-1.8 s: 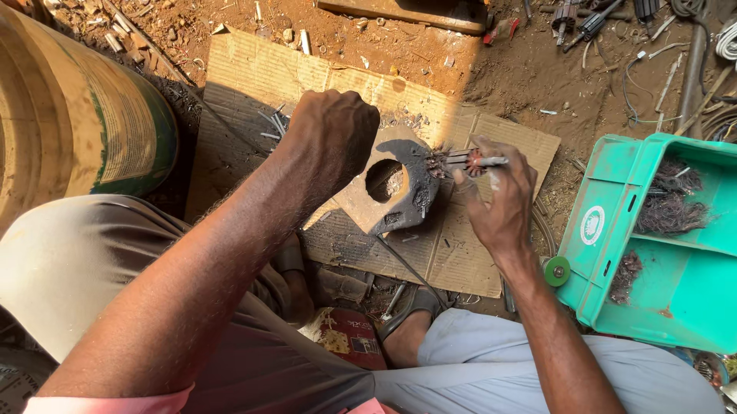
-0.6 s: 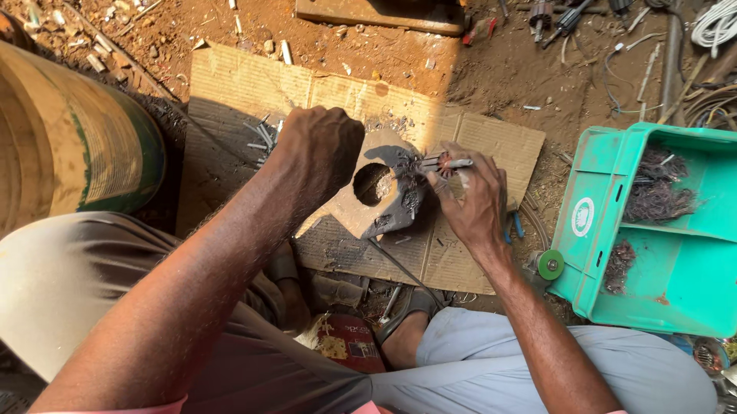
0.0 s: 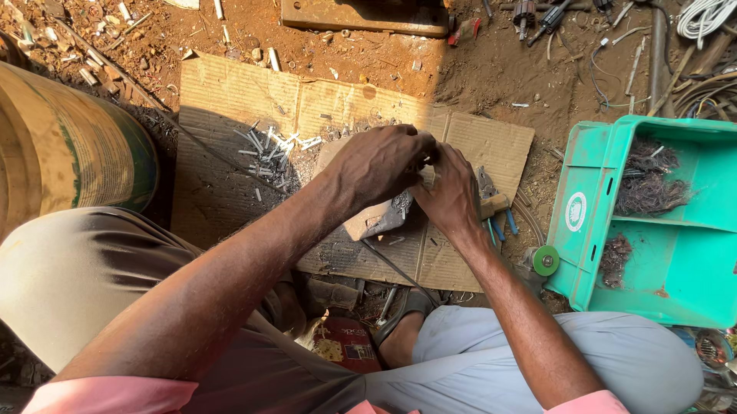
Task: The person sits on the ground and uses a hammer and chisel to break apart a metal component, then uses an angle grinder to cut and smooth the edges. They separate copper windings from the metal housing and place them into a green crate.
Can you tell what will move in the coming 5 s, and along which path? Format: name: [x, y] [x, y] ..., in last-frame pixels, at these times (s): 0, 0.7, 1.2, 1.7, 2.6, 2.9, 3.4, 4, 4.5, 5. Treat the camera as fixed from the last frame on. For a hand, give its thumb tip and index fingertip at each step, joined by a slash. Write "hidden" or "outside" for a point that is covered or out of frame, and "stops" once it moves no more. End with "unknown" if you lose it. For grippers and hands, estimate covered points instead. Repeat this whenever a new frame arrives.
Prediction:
slotted metal motor rotor: [412, 159] [400, 155] [389, 137] [381, 143] [378, 138] [383, 150] [382, 160] [377, 158] [383, 161] [384, 165]
bundle of dark copper windings: [399, 172] [400, 177] [415, 177] [406, 187] [422, 184] [417, 186] [416, 189] [422, 194] [418, 195] [424, 202]
left hand: [418, 173]/[425, 152] [402, 131]/[395, 142] [379, 106]/[376, 108] [373, 109]/[362, 115] [367, 106]/[358, 110] [376, 120]/[368, 123] [375, 124]/[368, 128] [363, 116]/[359, 125] [372, 126]/[364, 137] [372, 126]/[365, 133]
right hand: [410, 177]/[422, 156] [385, 190]/[404, 136] [398, 192]/[412, 158] [411, 168]/[416, 169] [405, 187]/[409, 169] [397, 185]/[402, 161] [397, 185]/[396, 176] [404, 199]/[403, 193] [407, 196]/[405, 173] [412, 203]/[406, 193]

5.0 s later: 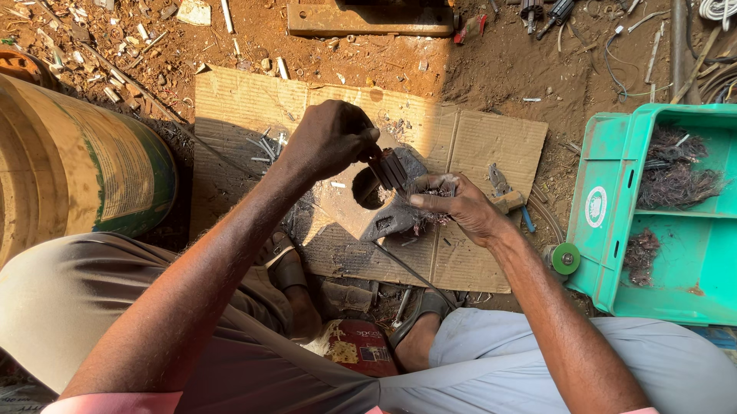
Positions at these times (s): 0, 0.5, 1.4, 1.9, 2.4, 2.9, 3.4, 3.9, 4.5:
slotted metal motor rotor: [388, 169] [389, 164] [397, 169] [387, 154] [393, 161] stops
bundle of dark copper windings: [431, 205] [432, 196] [432, 193] [431, 195] [437, 190] [440, 187] [450, 195] [447, 192] [457, 192]
right hand: [418, 206]/[413, 196] [424, 195]/[419, 179] [415, 189]/[420, 184] [434, 181]/[429, 177] [429, 186]/[422, 168] [431, 212]/[414, 172] [441, 186]/[428, 176] [461, 159]/[428, 173] [453, 161]/[455, 195]

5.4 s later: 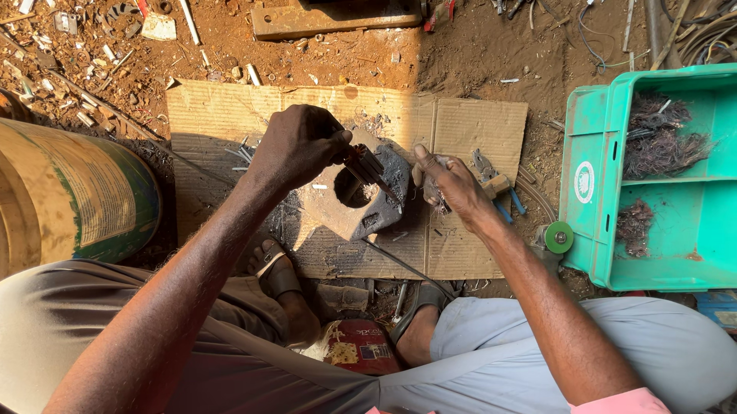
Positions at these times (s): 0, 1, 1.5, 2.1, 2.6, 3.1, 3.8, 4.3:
slotted metal motor rotor: [363, 163] [365, 163] [364, 164] [355, 159] [357, 151] [373, 154] [380, 167] [383, 169]
bundle of dark copper windings: [435, 187] [417, 184] [421, 183] [427, 163] [422, 155] [642, 160] stops
left hand: [347, 136]/[340, 138] [350, 134]/[344, 141] [347, 133]/[342, 139] [337, 132]/[332, 136] [338, 125]/[332, 129] [349, 125]/[343, 132] [346, 137]/[349, 150] [353, 139]/[353, 152]
right hand: [423, 156]/[422, 190] [409, 211]/[405, 181] [417, 202]/[410, 165] [418, 171]/[434, 154] [443, 162]/[448, 151] [724, 143]/outside [407, 183]/[406, 173] [403, 182]/[406, 160]

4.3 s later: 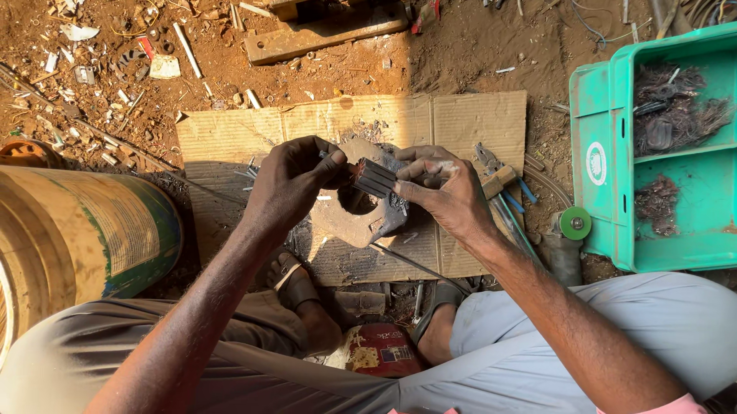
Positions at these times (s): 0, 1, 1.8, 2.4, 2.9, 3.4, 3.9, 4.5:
slotted metal motor rotor: [375, 178] [357, 168] [375, 173] [402, 180] [402, 183] [409, 189] [402, 217] [611, 73]
left hand: [341, 153]/[343, 165] [336, 145]/[329, 157] [334, 151]/[325, 172] [325, 184]/[292, 194] [323, 190]/[294, 195] [320, 192]/[290, 202] [322, 193]/[289, 203] [333, 190]/[305, 183]
right hand: [396, 189]/[399, 167] [644, 156]/[667, 139] [413, 194]/[413, 199] [414, 177]/[426, 175] [422, 181]/[435, 175] [423, 195]/[436, 187] [412, 216]/[427, 227] [586, 66]/[592, 53]

